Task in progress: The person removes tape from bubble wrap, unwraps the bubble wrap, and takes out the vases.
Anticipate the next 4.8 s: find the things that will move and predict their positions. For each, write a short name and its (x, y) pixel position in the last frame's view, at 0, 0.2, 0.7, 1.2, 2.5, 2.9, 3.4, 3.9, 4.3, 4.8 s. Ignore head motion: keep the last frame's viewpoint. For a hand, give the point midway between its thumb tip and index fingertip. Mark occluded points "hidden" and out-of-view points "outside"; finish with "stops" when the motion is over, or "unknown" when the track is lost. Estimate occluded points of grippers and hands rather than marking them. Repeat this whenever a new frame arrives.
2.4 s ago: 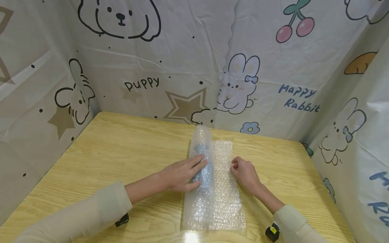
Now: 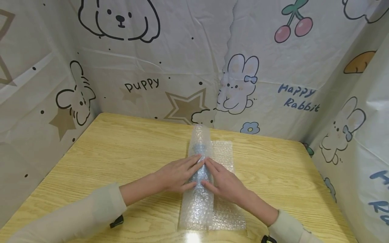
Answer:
clear bubble wrap sheet: (208, 185) (207, 185) (204, 184) (202, 184) (198, 182) stops
light blue ceramic vase: (201, 170) (199, 170) (194, 169) (192, 168) (187, 167) (185, 167) (186, 167) (188, 167) (188, 167) (184, 167)
left hand: (197, 170) (195, 170) (187, 171) (184, 171) (175, 171) (174, 171) (177, 172) (183, 174) (182, 175) (176, 175)

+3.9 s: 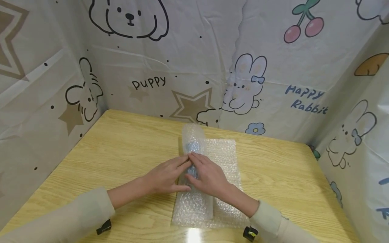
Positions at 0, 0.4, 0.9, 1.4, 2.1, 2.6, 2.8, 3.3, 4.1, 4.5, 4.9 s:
left hand: (187, 173) (187, 174) (181, 173) (177, 172) (180, 172) (181, 172) (181, 172) (182, 173) (183, 173) (185, 173) (188, 173)
right hand: (184, 163) (189, 164) (184, 165) (178, 165) (185, 164) (197, 163) (202, 165) (210, 176) (211, 181) stops

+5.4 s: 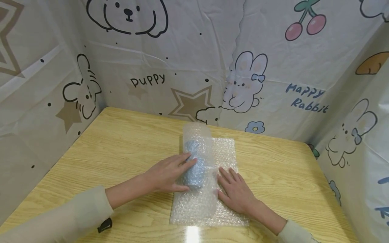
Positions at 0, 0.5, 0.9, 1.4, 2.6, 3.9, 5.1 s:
left hand: (189, 172) (192, 171) (196, 172) (203, 168) (210, 170) (205, 161) (200, 161)

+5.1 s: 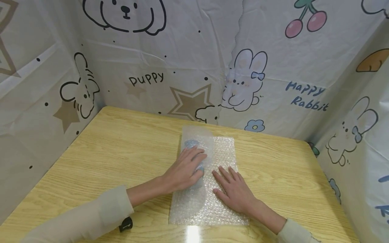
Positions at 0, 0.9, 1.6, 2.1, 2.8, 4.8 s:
clear bubble wrap sheet: (201, 178) (201, 177) (200, 177) (199, 176) (197, 176) (188, 175)
left hand: (199, 160) (194, 157) (185, 150) (179, 147) (170, 145) (152, 146)

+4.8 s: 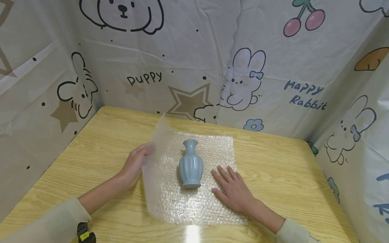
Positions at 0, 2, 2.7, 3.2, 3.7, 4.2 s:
left hand: (150, 145) (133, 150) (132, 145) (136, 142) (147, 143) (158, 146)

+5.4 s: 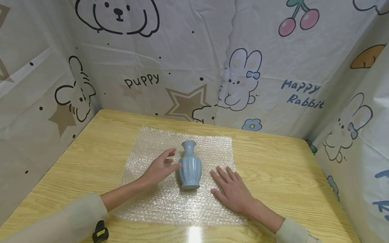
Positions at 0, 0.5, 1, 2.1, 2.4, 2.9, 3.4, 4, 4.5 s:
left hand: (175, 154) (179, 155) (182, 155) (190, 158) (190, 159) (188, 160) (189, 162) (190, 166) (192, 168)

